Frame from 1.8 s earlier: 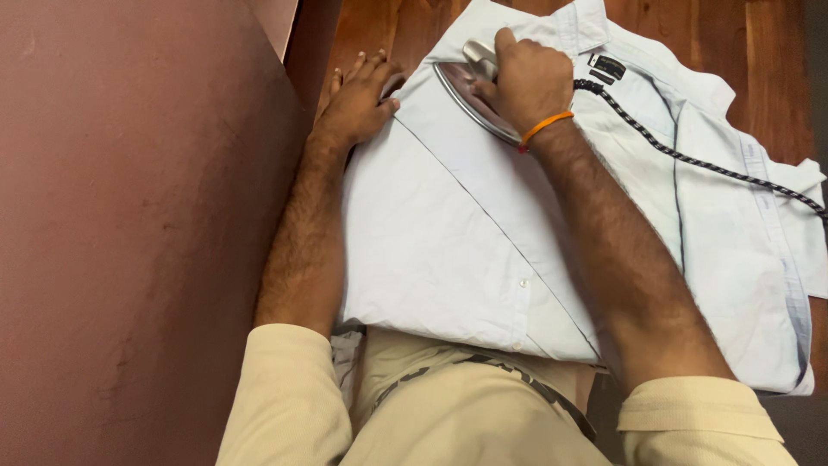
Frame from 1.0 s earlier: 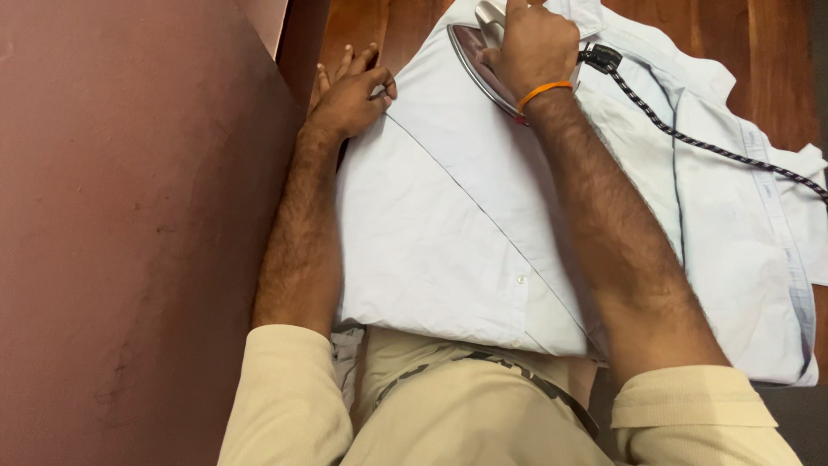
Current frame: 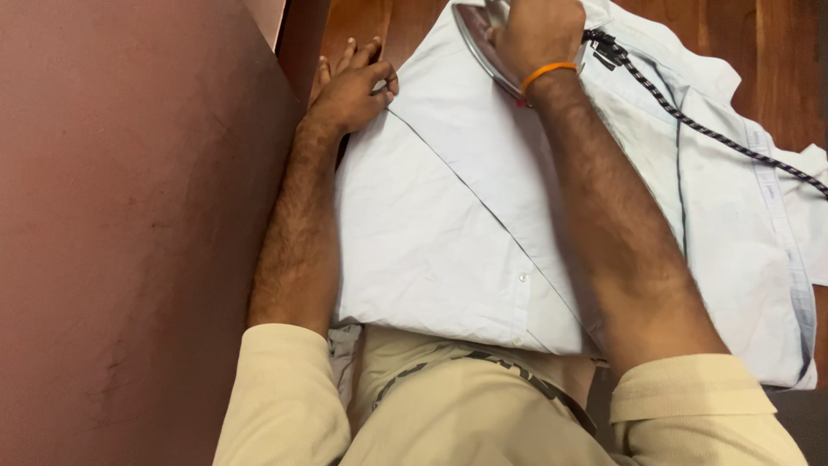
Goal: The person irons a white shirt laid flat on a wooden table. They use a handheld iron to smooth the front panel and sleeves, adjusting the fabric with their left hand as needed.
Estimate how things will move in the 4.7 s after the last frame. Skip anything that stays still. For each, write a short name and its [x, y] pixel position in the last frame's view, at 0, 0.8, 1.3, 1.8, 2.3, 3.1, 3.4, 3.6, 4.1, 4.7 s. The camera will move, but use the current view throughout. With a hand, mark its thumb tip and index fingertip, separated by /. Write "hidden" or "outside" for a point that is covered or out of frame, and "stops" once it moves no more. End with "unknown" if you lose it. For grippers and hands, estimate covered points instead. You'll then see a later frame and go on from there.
chrome clothes iron with white handle: [510, 47] [512, 35] [510, 36] [482, 88] [497, 56] [492, 52] [474, 93] [477, 68] [477, 87] [475, 95]
left hand: [392, 98]/[394, 95] [391, 100]/[391, 98] [389, 100]/[388, 98] [391, 103]/[380, 90] [385, 100]/[382, 92] [378, 87]/[382, 85] [390, 94]/[379, 86] [392, 96]/[380, 83] [394, 96]/[378, 79] [402, 117]/[381, 86]
right hand: [493, 28]/[516, 15] [492, 11]/[518, 6] [492, 18]/[514, 1] [458, 77]/[489, 54] [467, 49]/[501, 13] [464, 39]/[493, 10] [456, 90]/[482, 60] [456, 65]/[483, 30] [463, 79]/[488, 57] [457, 99]/[479, 63]

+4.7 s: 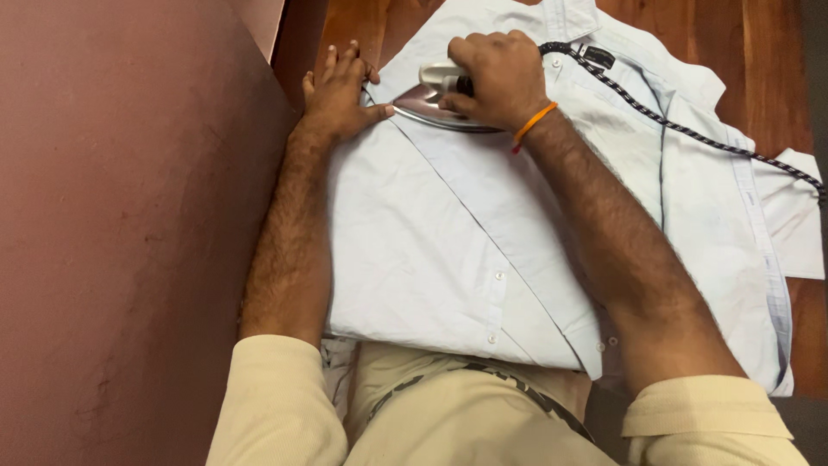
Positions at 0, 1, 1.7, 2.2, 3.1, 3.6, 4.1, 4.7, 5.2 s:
chrome clothes iron with white handle: [463, 97] [454, 84] [447, 93] [444, 95] [439, 94] [435, 97] [433, 84] [470, 59] [478, 66]
left hand: [394, 116]/[374, 86] [369, 91]/[371, 85] [358, 86]/[363, 85] [357, 85]/[360, 83] [355, 87]/[356, 83] [354, 89]/[353, 82] [354, 92]/[356, 86] [419, 105]/[401, 65] [424, 127]/[393, 61]
right hand: [446, 100]/[466, 66] [430, 82]/[456, 52] [423, 92]/[448, 64] [416, 92]/[444, 67] [406, 88]/[440, 63] [405, 91]/[436, 68] [407, 80]/[438, 51] [453, 51]/[472, 8] [459, 59]/[485, 30]

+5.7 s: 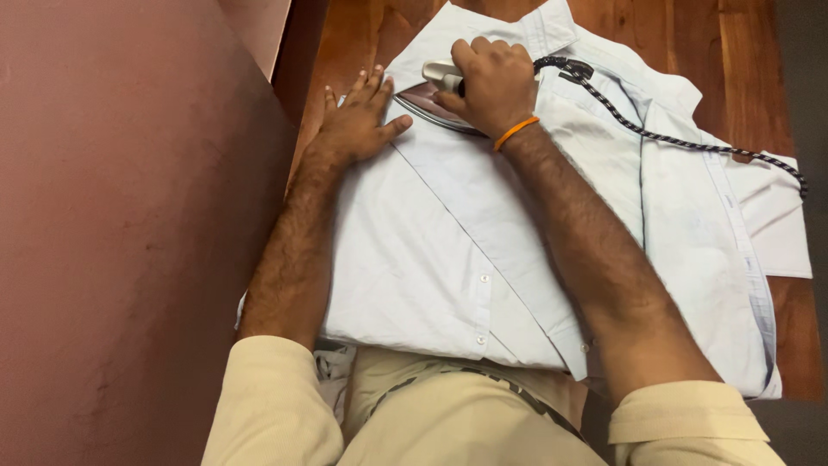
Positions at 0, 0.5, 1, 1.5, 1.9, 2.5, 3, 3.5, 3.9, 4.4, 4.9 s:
chrome clothes iron with white handle: [463, 97] [458, 115] [460, 121] [461, 145] [463, 158] [467, 177] [488, 212] [516, 251] [520, 257] [526, 260] [527, 233]
left hand: [412, 122]/[389, 79] [402, 103]/[388, 81] [410, 102]/[401, 83] [409, 101]/[400, 85] [412, 100]/[406, 85] [446, 113]/[428, 66] stops
right hand: [436, 94]/[464, 68] [435, 111]/[460, 89] [430, 119]/[459, 97] [437, 143]/[466, 122] [436, 162]/[447, 114] [444, 188]/[462, 155] [466, 229]/[490, 199] [498, 274]/[517, 238] [505, 279]/[522, 244] [516, 286]/[522, 247] [514, 248]/[528, 218]

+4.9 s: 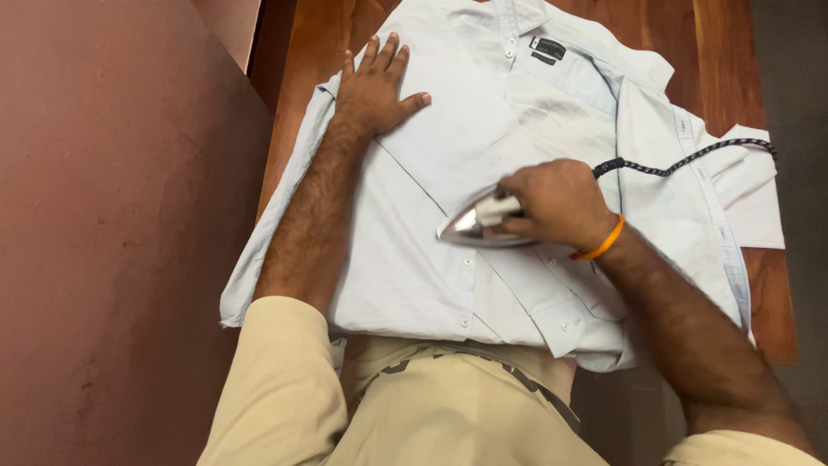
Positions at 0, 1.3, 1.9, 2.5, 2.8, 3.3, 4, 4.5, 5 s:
chrome clothes iron with white handle: [507, 215] [557, 211] [566, 212] [500, 179] [499, 161] [487, 205] [492, 247] [464, 193] [462, 122]
left hand: [430, 97]/[402, 47] [422, 95]/[395, 57] [424, 94]/[396, 53] [427, 98]/[401, 52] [426, 96]/[399, 51] [427, 94]/[398, 47] [427, 92]/[400, 46] [421, 77]/[401, 46] [409, 74]/[396, 56]
right hand: [494, 231]/[508, 200] [530, 203]/[581, 180] [539, 201]/[589, 186] [478, 198]/[513, 167] [473, 157]/[515, 141] [470, 181]/[491, 160] [480, 230]/[495, 212] [451, 194]/[466, 165] [444, 121]/[466, 60]

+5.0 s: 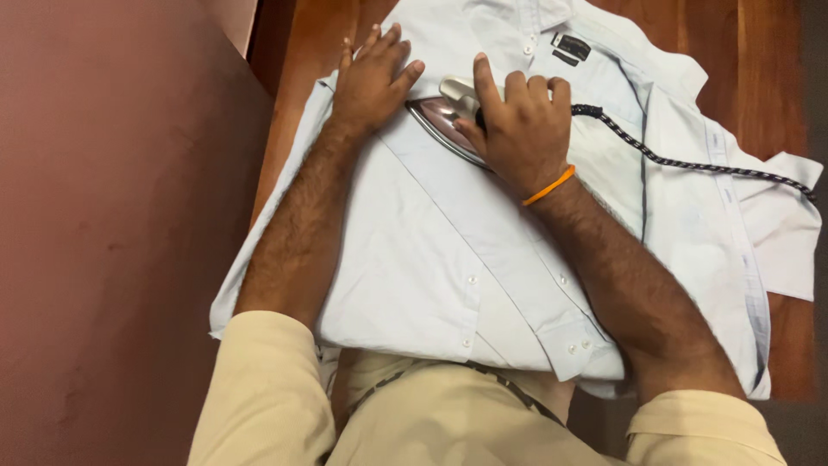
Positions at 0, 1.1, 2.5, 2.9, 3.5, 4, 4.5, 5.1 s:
chrome clothes iron with white handle: [474, 127] [469, 143] [433, 118] [437, 117] [435, 69] [451, 49] stops
left hand: [418, 68]/[406, 47] [409, 78]/[405, 54] [375, 36]/[391, 23] [376, 38]/[389, 28] [346, 38]/[374, 11] [356, 37]/[378, 14] [405, 56]/[388, 32] [399, 69]/[383, 46]
right hand: [455, 124]/[481, 60] [447, 138]/[473, 93] [409, 114]/[446, 84] [419, 123]/[433, 59] [418, 65]/outside [430, 42]/outside [433, 37]/outside [438, 43]/outside

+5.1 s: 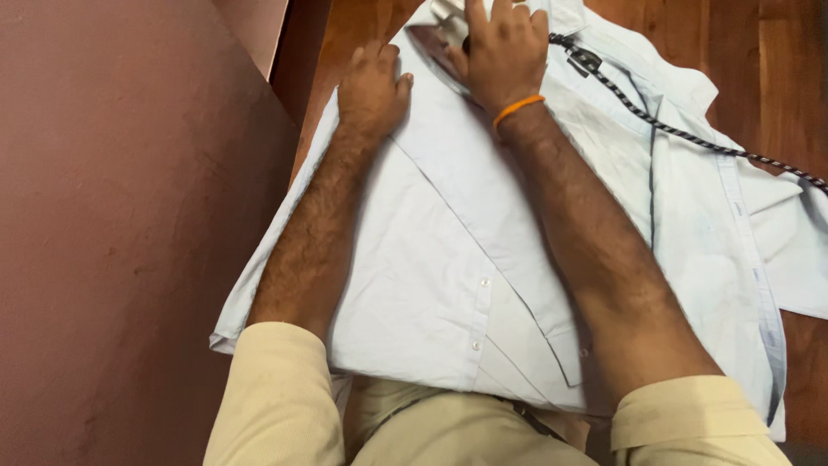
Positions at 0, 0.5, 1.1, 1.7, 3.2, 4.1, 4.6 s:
chrome clothes iron with white handle: [468, 54] [466, 69] [464, 89] [470, 98] [489, 184] [513, 196] [505, 232]
left hand: [412, 75]/[396, 52] [400, 77]/[373, 39] [411, 75]/[373, 39] [421, 78]/[418, 48] [424, 93]/[414, 54] stops
right hand: [451, 51]/[473, 3] [448, 68]/[471, 22] [446, 91]/[467, 35] [443, 103]/[468, 41] [472, 191]/[506, 164] [502, 217]/[542, 179] [500, 255]/[530, 211]

